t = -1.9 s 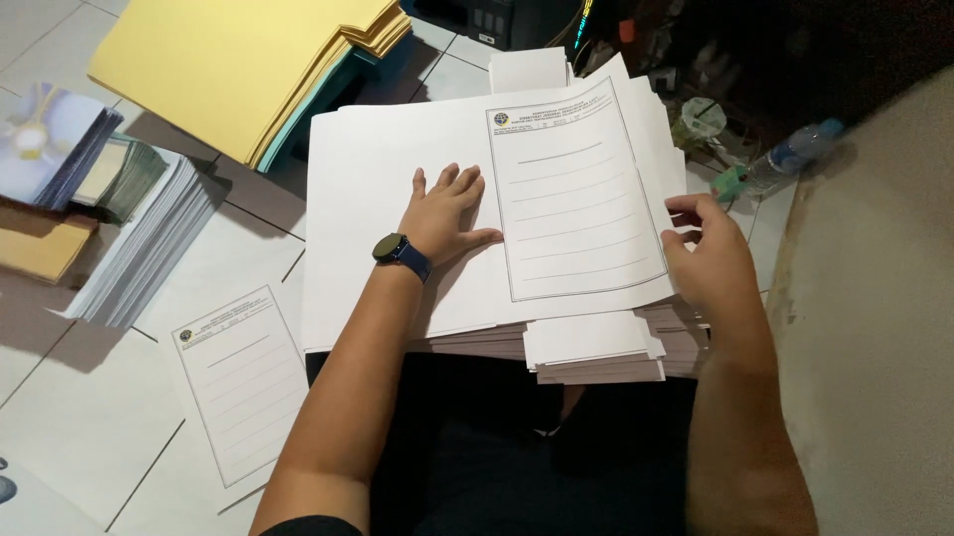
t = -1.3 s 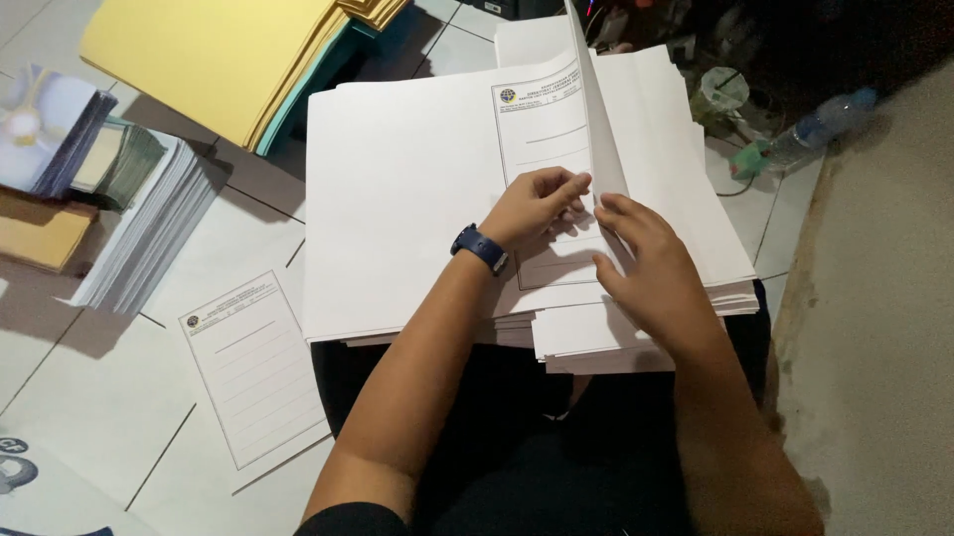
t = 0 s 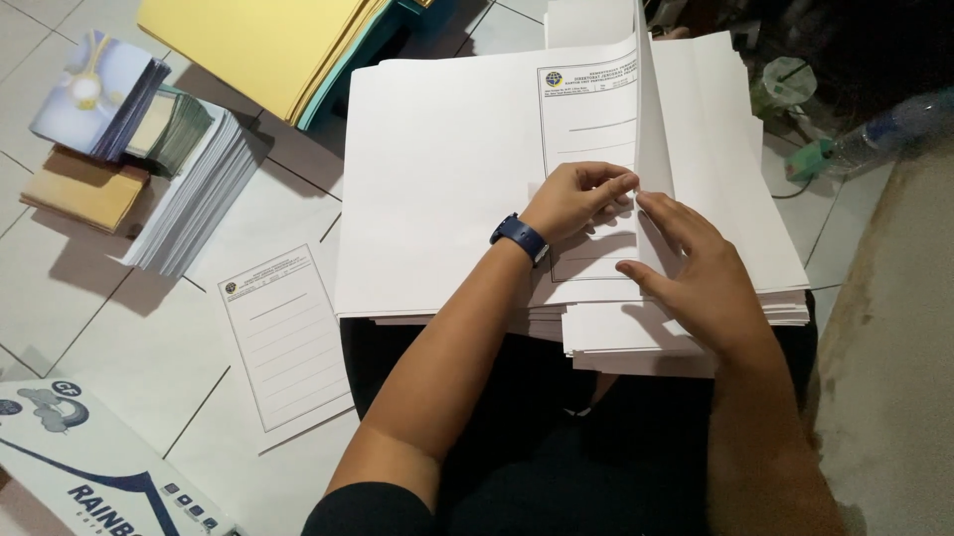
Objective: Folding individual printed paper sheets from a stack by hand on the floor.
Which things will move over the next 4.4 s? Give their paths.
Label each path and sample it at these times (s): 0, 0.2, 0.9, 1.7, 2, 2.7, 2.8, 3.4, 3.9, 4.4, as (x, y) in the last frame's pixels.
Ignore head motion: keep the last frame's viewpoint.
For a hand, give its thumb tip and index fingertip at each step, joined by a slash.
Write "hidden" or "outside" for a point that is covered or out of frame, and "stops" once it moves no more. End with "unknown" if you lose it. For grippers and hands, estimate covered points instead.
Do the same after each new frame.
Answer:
white printed paper folder: (611, 164) (610, 163) (626, 171) (539, 167) (555, 167) (555, 195) (555, 198) (561, 203) (546, 190) (546, 184)
left hand: (636, 180)/(632, 180) (632, 181)/(630, 183) (624, 187)/(622, 195) (311, 225)/(267, 195) (560, 139)/(555, 111) (549, 152)/(537, 108) (554, 156)/(541, 108) (581, 171)/(551, 105) (574, 149)/(551, 97) (570, 151)/(545, 100)
right hand: (622, 272)/(640, 197) (626, 275)/(639, 199) (780, 226)/(807, 173) (658, 231)/(649, 197) (674, 241)/(657, 203) (789, 265)/(810, 259) (787, 270)/(810, 213) (689, 92)/(702, 44) (670, 269)/(689, 215) (623, 286)/(637, 231)

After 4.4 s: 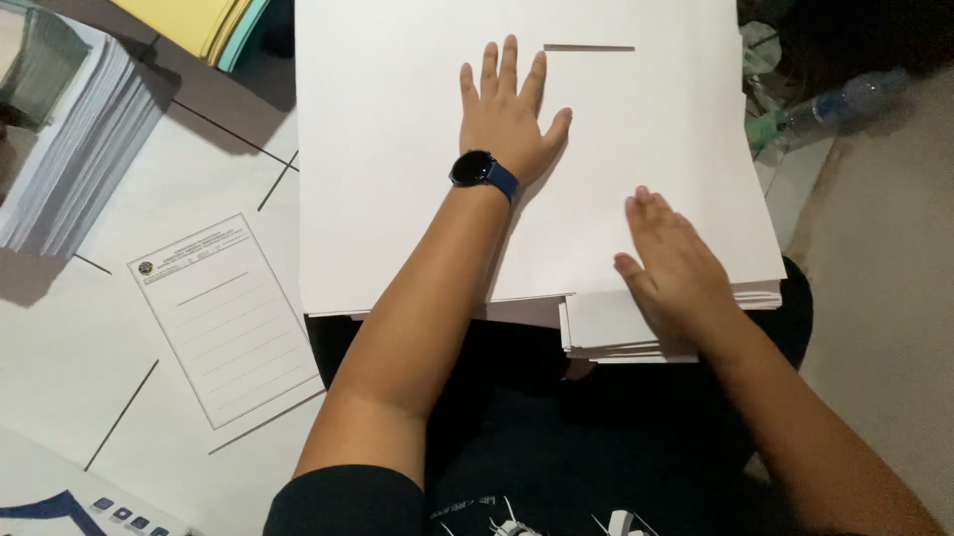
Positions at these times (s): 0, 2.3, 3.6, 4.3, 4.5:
white printed paper folder: (529, 149) (545, 160) (410, 118) stops
white printed paper folder: (224, 325) (224, 325) (214, 313) (146, 330) (49, 351)
left hand: (563, 111)/(537, 53) (596, 6)/outside (229, 370)/(165, 391) (89, 432)/(97, 437) outside
right hand: (620, 254)/(633, 199) (573, 312)/(623, 231) (342, 387)/(295, 348) (254, 389)/(257, 336) (215, 374)/(232, 312)

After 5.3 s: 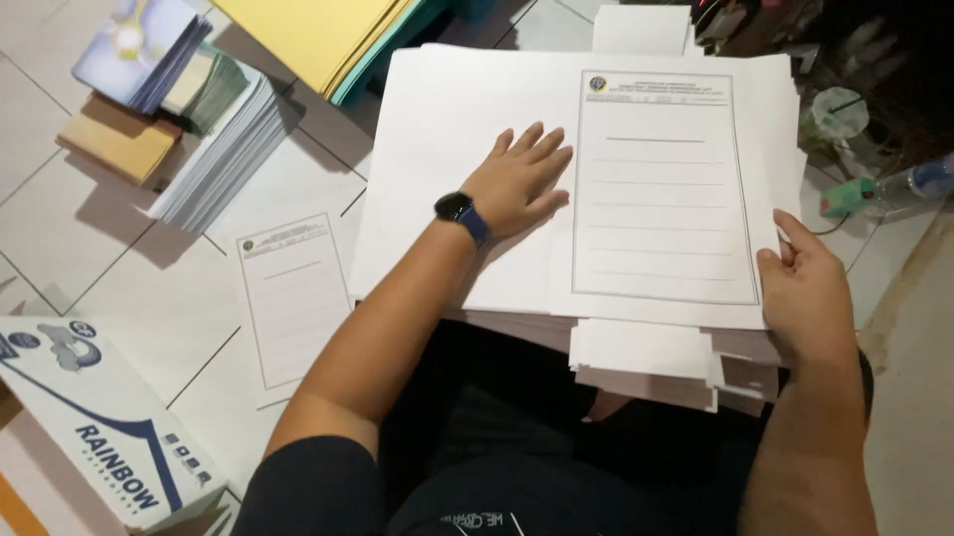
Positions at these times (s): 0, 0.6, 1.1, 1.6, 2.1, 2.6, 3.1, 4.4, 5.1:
white printed paper folder: (671, 194) (662, 193) (663, 183) (660, 176) (578, 170) (578, 203) stops
left hand: (565, 198)/(568, 148) (568, 235)/(564, 151) (576, 223)/(564, 150) (577, 210)/(562, 148) (405, 141)/(401, 98) (580, 139)/(568, 110) (572, 148)/(567, 110) stops
right hand: (765, 260)/(777, 219) (758, 257)/(779, 248) (749, 223)/(766, 207) (832, 181)/(773, 146) (558, 263)/(536, 242) (529, 286)/(526, 253) (640, 261)/(670, 226) (695, 232)/(707, 183) (602, 319)/(620, 239)

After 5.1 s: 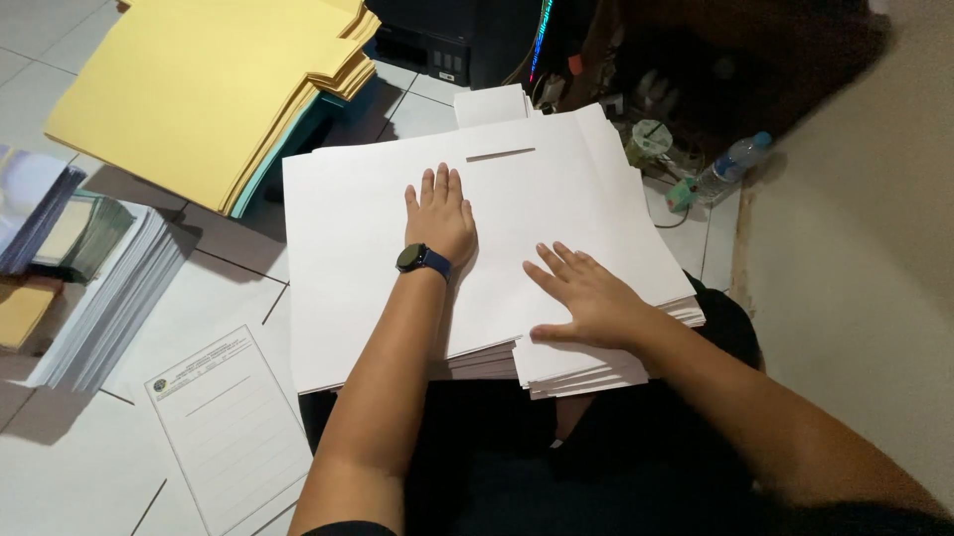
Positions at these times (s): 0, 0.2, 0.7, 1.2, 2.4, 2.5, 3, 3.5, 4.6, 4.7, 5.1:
left hand: (465, 202)/(454, 174) (463, 202)/(452, 175) (458, 205)/(452, 174) (457, 206)/(450, 175) (486, 266)/(465, 233) (484, 237)/(458, 206) (466, 151)/(434, 129) (479, 228)/(446, 200) (466, 223)/(451, 193) (465, 223)/(449, 192) (479, 234)/(481, 204)
right hand: (528, 339)/(527, 268) (500, 338)/(502, 275) (472, 194)/(508, 162) (461, 152)/(481, 125) (567, 260)/(602, 220) (569, 264)/(605, 223) (572, 266)/(607, 226) (565, 269)/(592, 229) (502, 141)/(526, 113) (529, 154)/(556, 129) (546, 278)/(570, 242)

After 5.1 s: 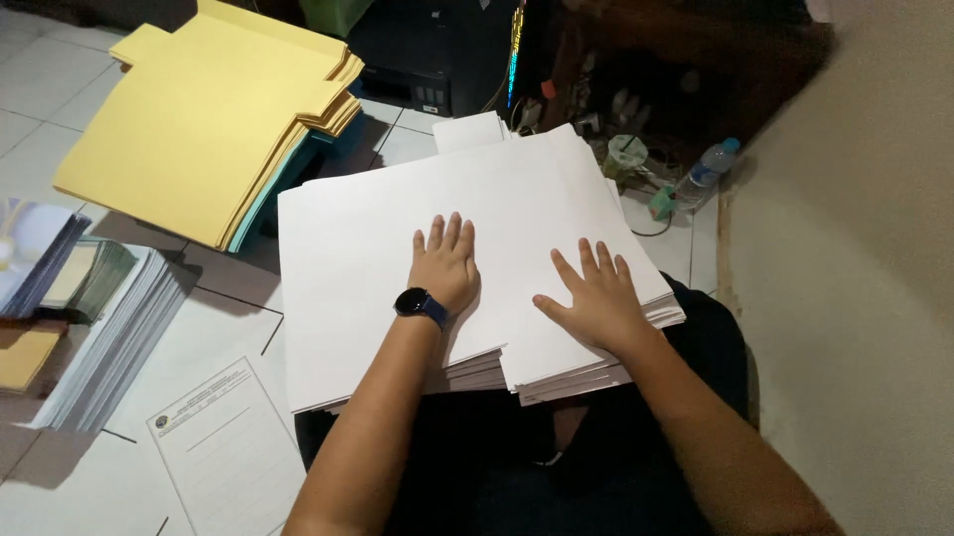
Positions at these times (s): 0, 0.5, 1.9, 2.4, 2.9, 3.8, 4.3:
white printed paper folder: (465, 265) (463, 274) (462, 296) stops
left hand: (468, 254)/(470, 224) (450, 198)/(433, 175) (220, 448)/(221, 437) (207, 502)/(192, 523) (196, 508)/(190, 522) (188, 506)/(165, 523) (168, 513)/(169, 515)
right hand: (535, 295)/(559, 258) (540, 296)/(556, 262) (314, 497)/(331, 394) (331, 526)/(321, 495) (317, 527)/(309, 505) (287, 534)/(293, 499) outside/(274, 500)

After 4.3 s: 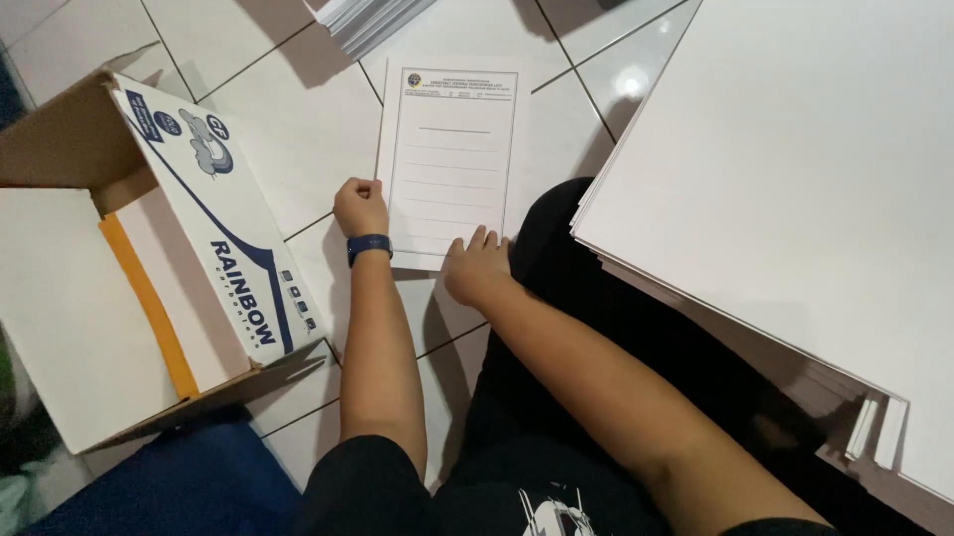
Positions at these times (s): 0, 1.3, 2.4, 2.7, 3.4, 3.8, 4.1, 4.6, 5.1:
white printed paper folder: (452, 167) (441, 126) outside outside outside outside outside outside outside
left hand: (376, 186)/(375, 188) (370, 194)/(368, 177) outside outside (925, 205)/outside (923, 213)/outside (926, 204)/outside (920, 219)/outside (918, 219)/outside
right hand: (457, 276)/(462, 241) (440, 287)/(453, 232) outside outside outside outside outside outside outside

